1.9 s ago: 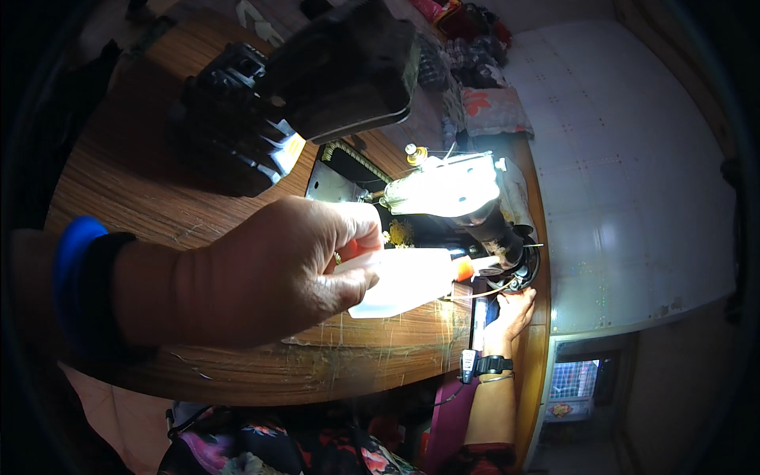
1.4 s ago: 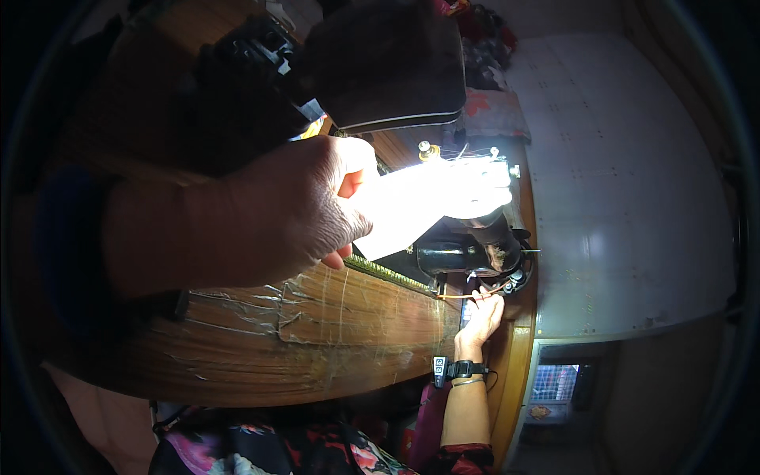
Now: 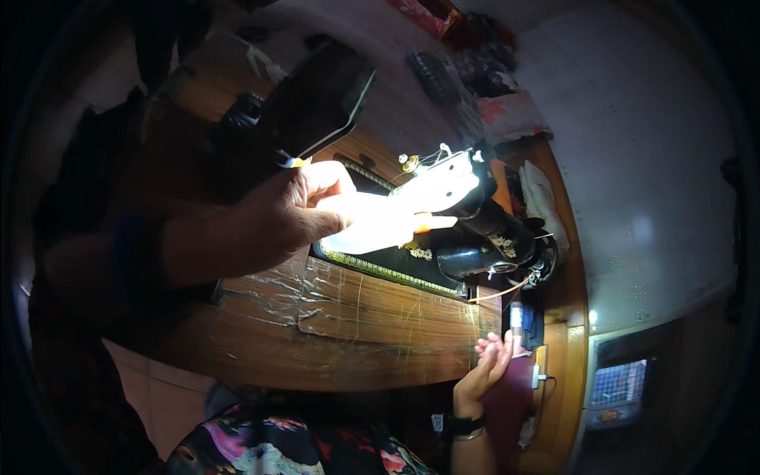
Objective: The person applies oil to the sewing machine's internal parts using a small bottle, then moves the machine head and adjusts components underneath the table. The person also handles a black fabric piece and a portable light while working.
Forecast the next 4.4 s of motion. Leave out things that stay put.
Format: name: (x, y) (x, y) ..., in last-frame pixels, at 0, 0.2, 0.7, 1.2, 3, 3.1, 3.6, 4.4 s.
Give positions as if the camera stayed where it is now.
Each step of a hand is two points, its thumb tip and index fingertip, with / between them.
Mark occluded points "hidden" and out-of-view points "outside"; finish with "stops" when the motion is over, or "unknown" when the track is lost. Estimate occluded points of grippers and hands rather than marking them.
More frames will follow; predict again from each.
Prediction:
white oil bottle with orange cap: (370, 223) (344, 236) (353, 169) (364, 161) (437, 164) (437, 165) (393, 182) (363, 366)
left hand: (357, 219)/(357, 216) (348, 214)/(352, 207) (359, 168)/(378, 166) (367, 172)/(378, 162) (441, 178)/(452, 159) (441, 181)/(451, 162) (394, 188)/(377, 165) (352, 386)/(351, 346)
right hand: (495, 345)/(508, 330) (460, 350)/(469, 334) (449, 350)/(452, 338) (446, 350)/(448, 340) (444, 352)/(445, 344) (444, 352)/(445, 344) (443, 352)/(445, 343) (377, 404)/(388, 365)

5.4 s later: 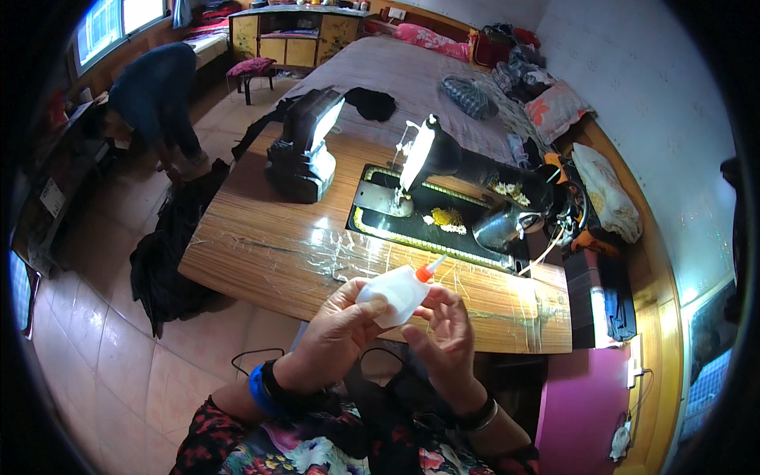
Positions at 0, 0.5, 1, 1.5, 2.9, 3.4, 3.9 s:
white oil bottle with orange cap: (397, 293) (426, 272) (413, 219) (400, 235) (435, 223) (433, 224) (461, 244)
left hand: (378, 301)/(386, 280) (352, 280)/(355, 255) (245, 99)/(245, 93) (260, 128)/(269, 127) (274, 110)/(278, 122) (277, 114)/(282, 123) (285, 114)/(278, 99)
right hand: (407, 330)/(426, 292) (418, 277)/(411, 256) (406, 237)/(399, 213) (399, 242)/(391, 233) (442, 220)/(440, 213) (444, 218)/(438, 214) (465, 254)/(467, 239)

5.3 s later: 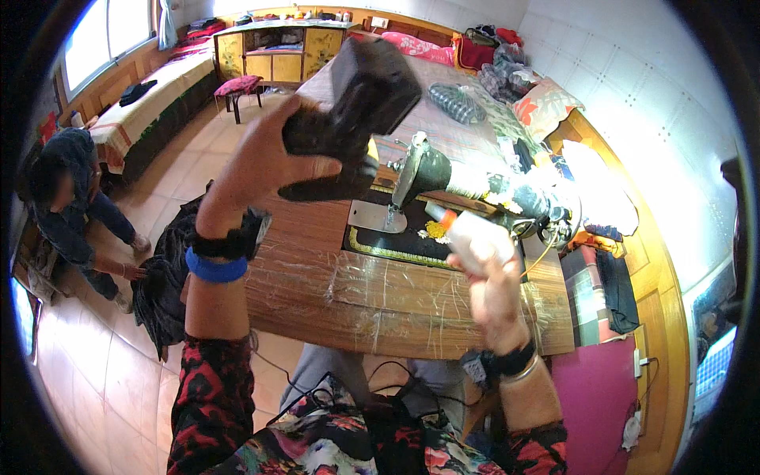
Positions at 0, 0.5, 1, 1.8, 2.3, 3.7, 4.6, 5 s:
white oil bottle with orange cap: (475, 239) (496, 163) (498, 163) (498, 159) (499, 167) (493, 146) (462, 125) (444, 102)
black portable work light: (350, 121) (359, 112) (366, 113) (366, 111) (367, 113) (365, 111) (364, 111) (335, 99)
left hand: (336, 167)/(322, 122) (354, 141)/(336, 97) (360, 145)/(344, 101) (354, 144)/(343, 100) (355, 145)/(340, 103) (351, 148)/(338, 101) (352, 147)/(343, 100) (325, 135)/(315, 88)
right hand: (480, 245)/(477, 229) (492, 173)/(499, 157) (486, 165)/(493, 152) (484, 159)/(488, 147) (496, 174)/(503, 168) (488, 133)/(470, 127) (439, 132)/(442, 115) (419, 108)/(416, 93)

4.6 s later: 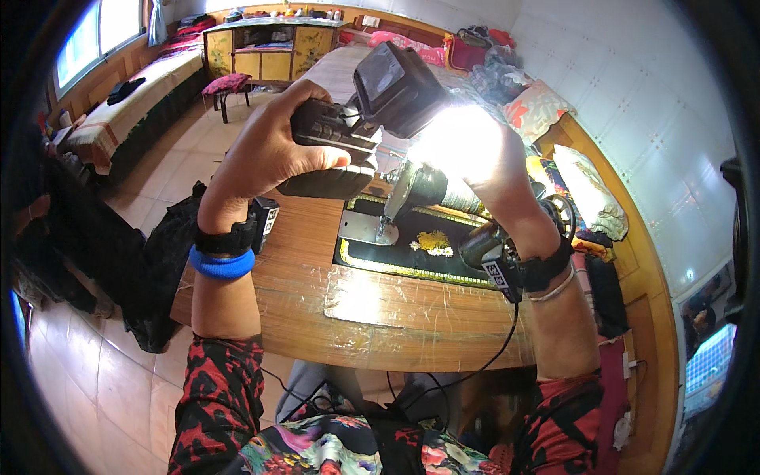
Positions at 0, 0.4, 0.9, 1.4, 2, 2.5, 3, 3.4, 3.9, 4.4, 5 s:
white oil bottle with orange cap: (461, 140) (441, 113) (450, 122) (453, 118) (459, 130) (488, 181) (469, 305) (541, 258) (557, 220) stops
black portable work light: (360, 125) (329, 111) (332, 115) (331, 118) (337, 120) (345, 122) (308, 220) (374, 232) (457, 207) (435, 204) (436, 204)
left hand: (346, 163)/(337, 111) (318, 151)/(307, 98) (322, 153)/(307, 105) (327, 156)/(312, 106) (334, 158)/(316, 106) (334, 160)/(314, 114) (305, 258)/(286, 218) (363, 279)/(347, 227) (443, 245)/(433, 194) (423, 243)/(411, 194) (424, 243)/(411, 197)
right hand: (437, 147)/(441, 128) (415, 119)/(413, 103) (429, 114)/(426, 105) (433, 110)/(429, 106) (447, 112)/(441, 113) (497, 185)/(482, 177) (478, 309)/(472, 291) (543, 270)/(546, 259) (558, 217)/(564, 206) (572, 206)/(569, 201) (570, 203)/(568, 196)

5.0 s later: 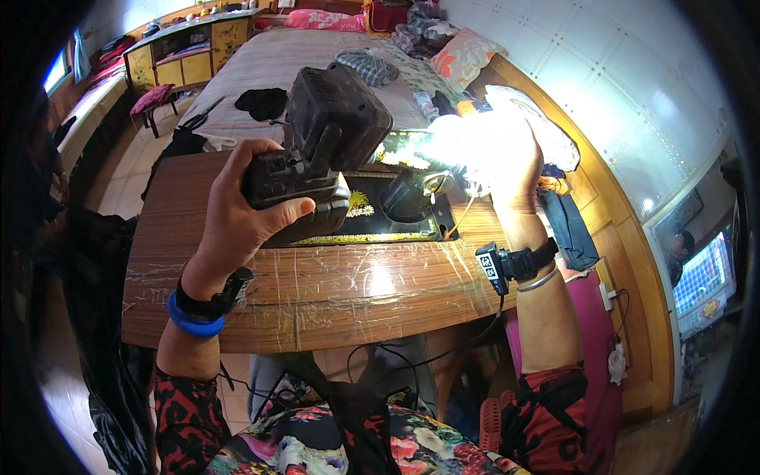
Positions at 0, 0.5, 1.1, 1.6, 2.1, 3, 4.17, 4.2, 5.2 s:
white oil bottle with orange cap: (487, 142) (498, 177) (445, 295) (522, 189) (508, 145) (504, 140) (489, 290) (490, 290) (549, 319)
black portable work light: (315, 157) (313, 177) (229, 262) (373, 199) (371, 200) (368, 201) (339, 226) (339, 229) (345, 227)
left hand: (311, 204)/(285, 156) (306, 221)/(282, 171) (233, 301)/(203, 254) (354, 244)/(334, 186) (361, 243)/(340, 195) (353, 243)/(335, 196) (317, 252)/(315, 193) (316, 253)/(315, 195) (265, 321)/(253, 271)
right hand: (496, 125)/(492, 117) (521, 181)/(505, 165) (460, 298)/(454, 269) (542, 194)/(524, 173) (505, 138)/(514, 132) (493, 134)/(503, 127) (496, 298)/(497, 276) (495, 299)/(495, 276) (547, 320)/(554, 320)

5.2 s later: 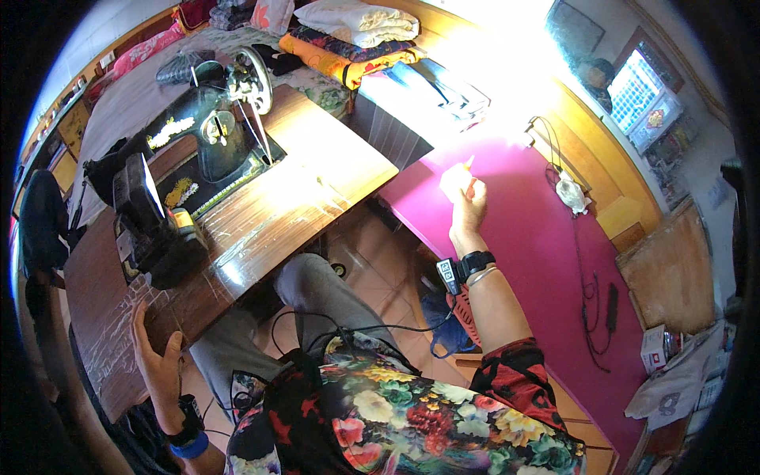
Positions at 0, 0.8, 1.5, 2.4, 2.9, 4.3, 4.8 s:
black portable work light: (157, 226) (157, 226) (157, 226) (167, 206) (93, 263) (99, 234) (99, 234)
left hand: (173, 338)/(140, 304) (162, 333)/(138, 304) (166, 316)/(133, 286) (178, 258)/(160, 216) (108, 297)/(89, 263) (124, 339)/(104, 320) (125, 342)/(103, 326)
right hand: (454, 183)/(465, 180) (445, 183)/(469, 171) (420, 233)/(434, 209) (274, 217)/(270, 201) (264, 187)/(263, 189) (280, 173)/(281, 180) (276, 188)/(274, 188)

